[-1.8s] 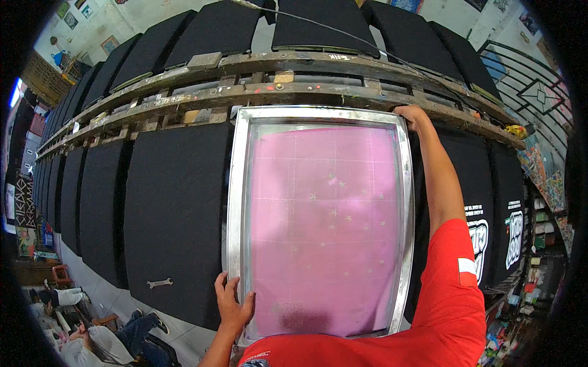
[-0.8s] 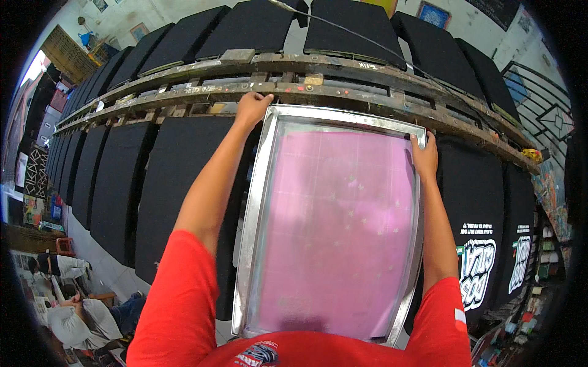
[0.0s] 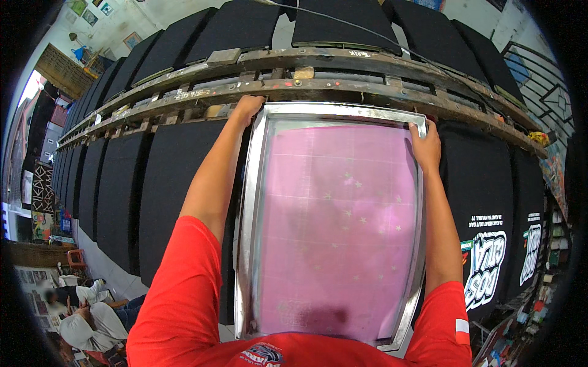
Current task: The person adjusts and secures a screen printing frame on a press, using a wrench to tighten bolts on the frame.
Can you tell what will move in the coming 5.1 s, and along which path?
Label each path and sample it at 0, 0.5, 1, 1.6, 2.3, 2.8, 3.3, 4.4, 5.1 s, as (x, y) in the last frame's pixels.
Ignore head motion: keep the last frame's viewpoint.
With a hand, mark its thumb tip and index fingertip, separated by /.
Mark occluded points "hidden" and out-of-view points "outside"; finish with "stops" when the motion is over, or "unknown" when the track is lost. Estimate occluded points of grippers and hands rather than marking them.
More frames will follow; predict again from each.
aluminum screen printing frame with pink mesh: (335, 223) (334, 224) (335, 225) (336, 225) (335, 226) (334, 223) (345, 225) (320, 244) (320, 227)
small metal wrench: (169, 274) (169, 274) (169, 274) (169, 274) (169, 274) (169, 274) (172, 271) (187, 256) (305, 91)
left hand: (265, 101)/(261, 106) (265, 99)/(264, 104) (262, 98)/(264, 104) (268, 98)/(267, 105) (268, 99)/(265, 104) (255, 97)/(252, 101) (163, 273)/(163, 266) (190, 265)/(188, 266) (259, 195)/(240, 176)
right hand: (413, 124)/(426, 121) (411, 125)/(426, 120) (411, 125)/(425, 121) (413, 126)/(428, 121) (411, 126)/(428, 117) (409, 123)/(426, 116) (414, 120)/(429, 114) (270, 277)/(270, 255) (312, 90)/(314, 88)

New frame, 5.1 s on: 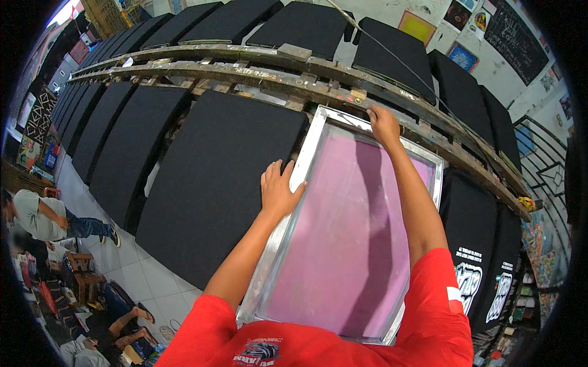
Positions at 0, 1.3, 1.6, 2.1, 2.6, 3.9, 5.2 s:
small metal wrench: (362, 110) (343, 93) (346, 113) (343, 108) (342, 105) (450, 160) (440, 144)
right hand: (370, 112)/(371, 111) (352, 88)/(352, 87) (352, 113)/(352, 111) (353, 110)/(353, 107) (345, 106)/(350, 104) (456, 164)/(456, 162) (444, 148)/(446, 149)

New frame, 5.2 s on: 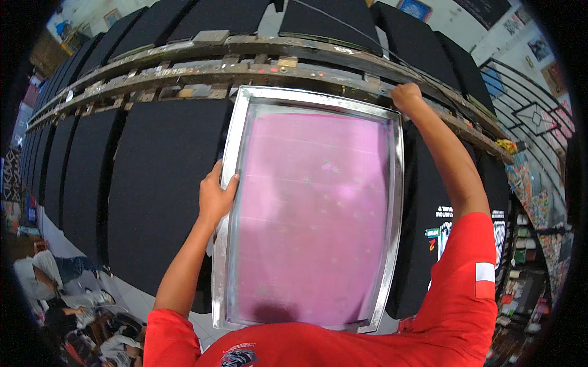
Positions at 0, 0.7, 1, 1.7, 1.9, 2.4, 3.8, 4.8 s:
aluminum screen printing frame with pink mesh: (312, 206) (310, 207) (310, 206) (305, 205) (304, 213) (313, 218) stops
small metal wrench: (390, 95) (400, 110) (401, 109) (417, 105) (408, 104) (273, 298) (430, 332) hidden
left hand: (236, 177)/(222, 161) (233, 178)/(219, 164) (234, 178)/(220, 163) (234, 178)/(219, 161) (238, 179)/(220, 162) (288, 304)/(298, 295) (469, 323)/(468, 314) (518, 239)/(514, 236)
right hand: (397, 98)/(399, 100) (408, 112)/(408, 110) (407, 110)/(409, 110) (415, 106)/(421, 110) (412, 107)/(409, 112) (282, 315)/(276, 310) (428, 334)/(423, 337) (500, 242)/(496, 246)

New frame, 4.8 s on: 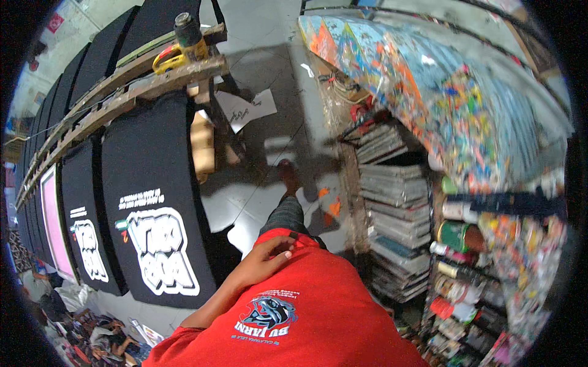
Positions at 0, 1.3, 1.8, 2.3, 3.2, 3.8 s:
small metal wrench: hidden hidden hidden outside (120, 26) (104, 49)
left hand: (290, 254)/(293, 241) outside outside outside/(172, 2) (109, 49)/(112, 52) (89, 134)/(89, 136)
right hand: (373, 222)/(369, 229) outside outside outside (119, 27)/(122, 28) (104, 51)/(105, 51)

